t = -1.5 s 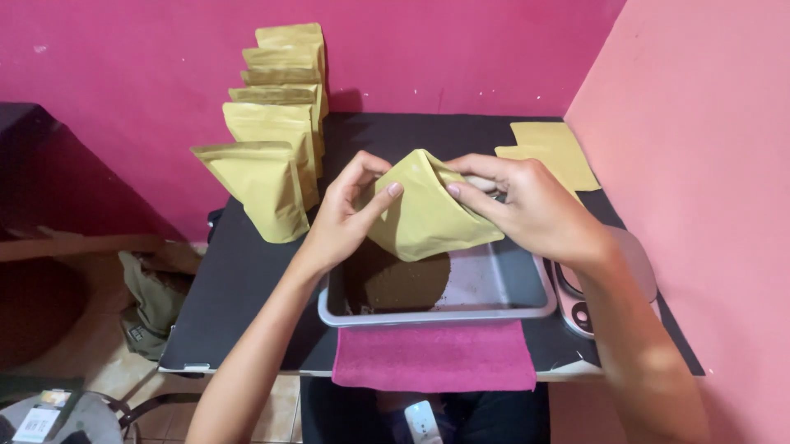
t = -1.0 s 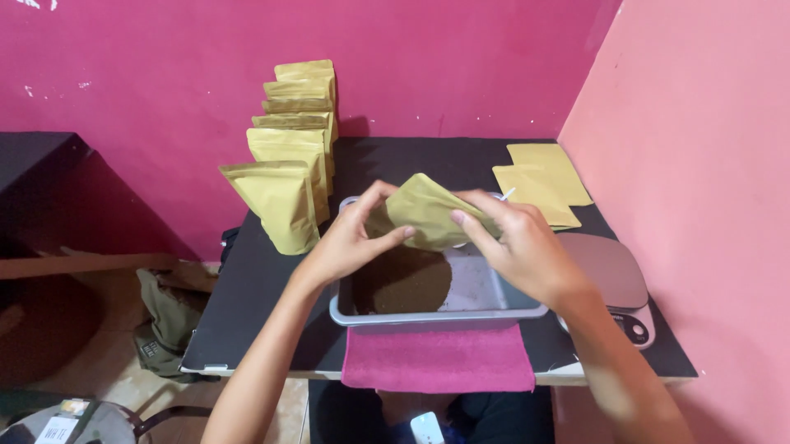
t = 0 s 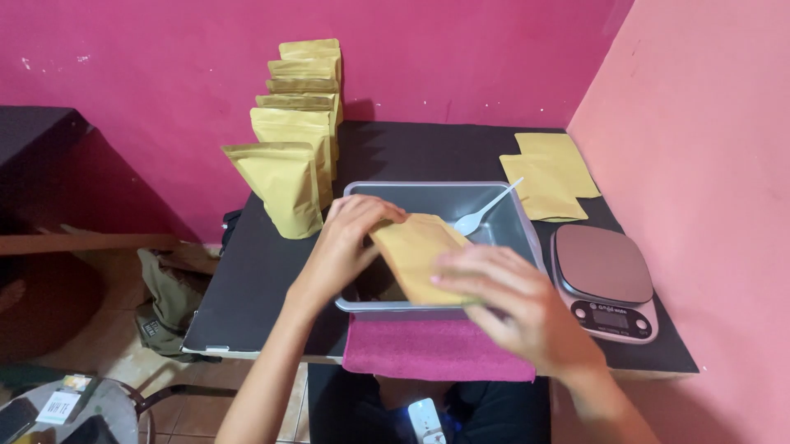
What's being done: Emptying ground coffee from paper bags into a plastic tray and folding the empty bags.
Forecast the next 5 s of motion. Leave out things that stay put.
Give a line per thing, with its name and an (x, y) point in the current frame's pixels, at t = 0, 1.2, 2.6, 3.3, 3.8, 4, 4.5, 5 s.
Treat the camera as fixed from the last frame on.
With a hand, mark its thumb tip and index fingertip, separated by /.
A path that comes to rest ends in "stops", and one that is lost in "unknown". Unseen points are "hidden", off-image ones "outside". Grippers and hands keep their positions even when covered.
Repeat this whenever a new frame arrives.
yellow kraft paper pouch: (422, 257) (395, 402) (416, 423) (413, 431) (416, 423) (426, 429) (471, 393) (467, 382)
left hand: (389, 241)/(403, 224) (379, 387)/(378, 375) (414, 387)/(417, 393) (380, 373)/(356, 404) (421, 401)/(416, 394) (419, 419)/(422, 410) (450, 431)/(435, 411) (443, 394)/(432, 434)
right hand: (458, 300)/(434, 284) (421, 377)/(449, 331) (432, 392)/(442, 385) (458, 381)/(436, 370) (434, 401)/(437, 394) (438, 412)/(439, 410) (527, 367)/(521, 372) (467, 386)/(467, 351)

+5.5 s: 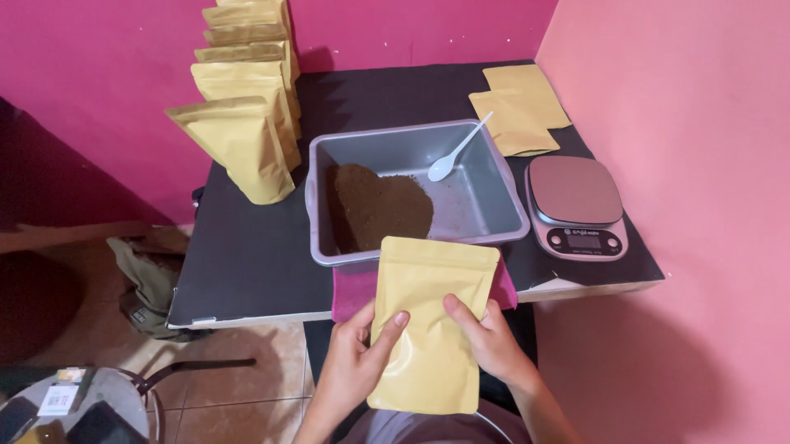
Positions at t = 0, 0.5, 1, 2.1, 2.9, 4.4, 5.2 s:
yellow kraft paper pouch: (431, 324) (418, 352) (411, 356) (512, 103) (487, 102) (510, 108) (428, 144)
left hand: (403, 316)/(413, 302) (405, 328)/(411, 329) (364, 321)/(371, 312) (279, 284)/(272, 279) (297, 281)/(288, 279) (285, 271)/(288, 277) (203, 115)/(194, 104)
right hand: (447, 301)/(430, 288) (446, 303)/(445, 320) (433, 366)/(426, 328) (517, 109)/(531, 83) (471, 114)/(478, 92) (520, 122)/(526, 130) (436, 157)/(452, 170)

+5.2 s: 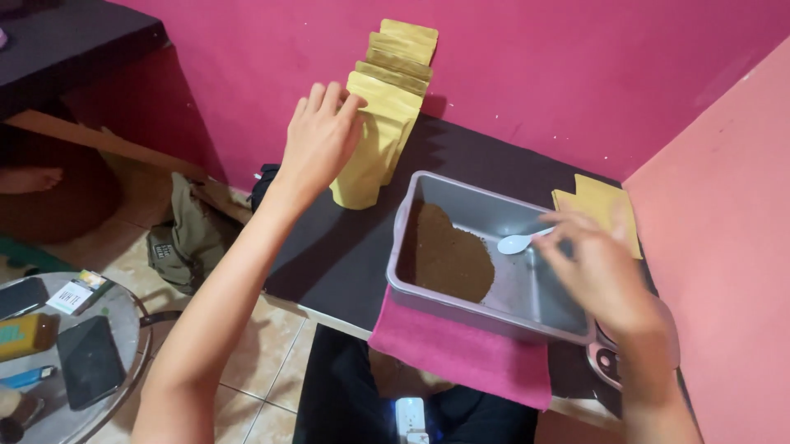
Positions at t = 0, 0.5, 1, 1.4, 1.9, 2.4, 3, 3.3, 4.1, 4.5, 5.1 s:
yellow kraft paper pouch: (363, 158) (325, 176) (304, 234) (307, 264) (333, 287) (345, 279) (342, 279) (332, 282) (346, 313) (355, 284) (340, 289)
left hand: (358, 117)/(357, 106) (316, 133)/(296, 138) (288, 213)/(287, 212) (302, 256)/(295, 268) (359, 285)/(326, 299) (354, 294)/(335, 308) (342, 290)/(330, 292) (342, 323)/(328, 320) (351, 350)/(335, 254) (340, 295)/(314, 249) (341, 303)/(292, 250)
right hand: (544, 236)/(552, 253) (454, 268)/(439, 267) (315, 253)/(300, 249) (334, 256)/(318, 278) (352, 266)/(344, 290) (365, 283)/(366, 311) (366, 287)/(365, 308) (356, 314)/(351, 303) (386, 320)/(400, 342) (387, 297)/(392, 288) (379, 314)/(379, 293)

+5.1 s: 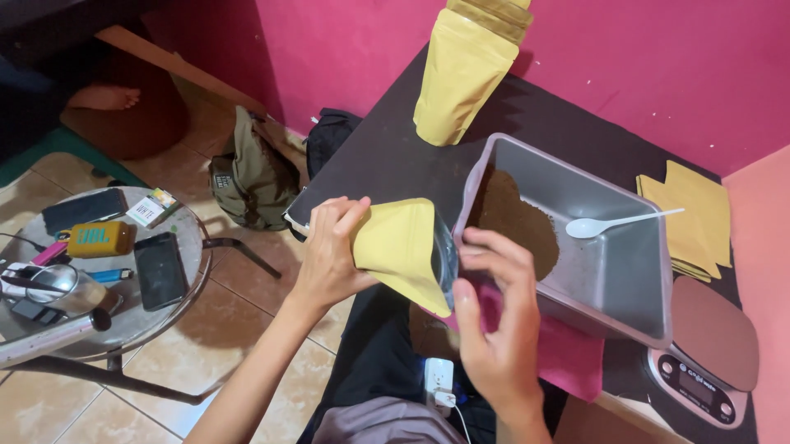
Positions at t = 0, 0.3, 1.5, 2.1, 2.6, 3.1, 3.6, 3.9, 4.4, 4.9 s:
yellow kraft paper pouch: (401, 249) (399, 272) (454, 285) (530, 330) (670, 315) (621, 259) (601, 221) (601, 219) (608, 218) (602, 202)
left hand: (404, 264)/(365, 203) (402, 291)/(363, 230) (453, 369)/(437, 247) (526, 318)/(499, 209) (451, 231)/(451, 211) (514, 190)/(518, 172) (588, 218)/(600, 216) (583, 235)/(599, 218) (588, 241)/(607, 226) (588, 231)/(605, 212)
right hand: (459, 286)/(461, 263) (457, 283)/(480, 253) (407, 363)/(447, 293) (575, 418)/(556, 345) (769, 402)/(695, 330) (711, 263)/(673, 258) (649, 196)/(629, 207) (654, 186)/(638, 199) (652, 171)/(646, 206) (625, 181)/(636, 176)

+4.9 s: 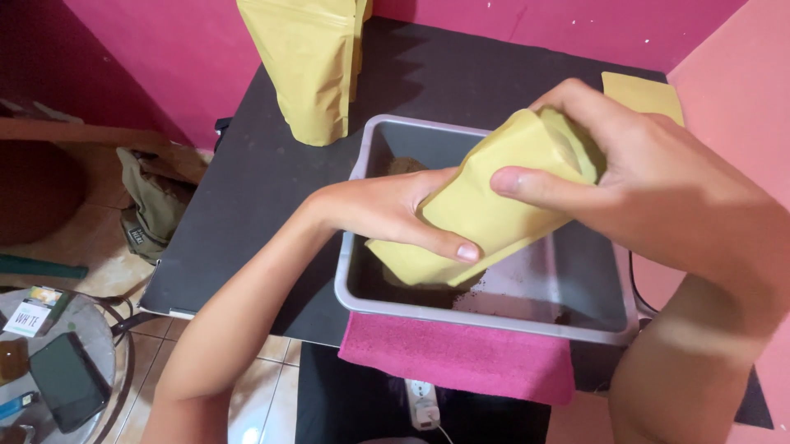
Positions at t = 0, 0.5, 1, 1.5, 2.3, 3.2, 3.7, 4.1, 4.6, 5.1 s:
yellow kraft paper pouch: (488, 203) (480, 200) (479, 187) (486, 181) (454, 216) (462, 229) (480, 228) (485, 230) (491, 230) (500, 237)
left hand: (473, 258)/(505, 204) (456, 244)/(489, 219) (465, 241)/(502, 202) (472, 236)/(507, 196) (467, 240)/(499, 156) (475, 264)/(505, 212) (472, 277)/(515, 191) (480, 284)/(531, 197) (479, 282)/(527, 201) (473, 280)/(529, 195)
right hand: (502, 173)/(524, 153) (474, 184)/(511, 139) (479, 184)/(516, 80) (505, 180)/(529, 47) (508, 243)/(511, 101) (546, 294)/(568, 222) (514, 313)/(569, 200) (497, 276)/(513, 215) (518, 276)/(535, 217) (542, 285)/(592, 210)

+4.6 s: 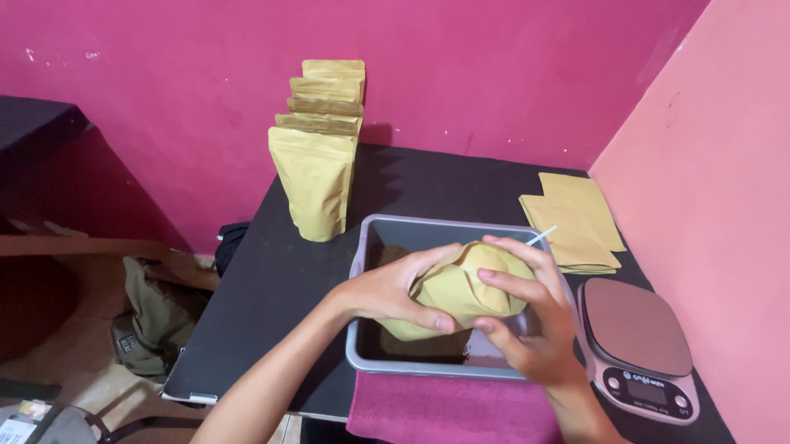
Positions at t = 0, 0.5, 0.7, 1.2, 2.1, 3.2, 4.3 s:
yellow kraft paper pouch: (459, 291) (467, 297) (468, 296) (466, 298) (462, 300) (469, 295) (489, 298)
left hand: (456, 329)/(483, 271) (452, 329)/(486, 268) (456, 330)/(489, 274) (454, 331)/(489, 265) (457, 332)/(488, 293) (462, 333)/(469, 293) (469, 340)/(467, 261)
right hand: (481, 319)/(485, 278) (497, 324)/(519, 270) (498, 326)/(529, 277) (497, 324)/(496, 291) (518, 322)/(513, 295) (505, 348)/(572, 320) (486, 322)/(518, 303)

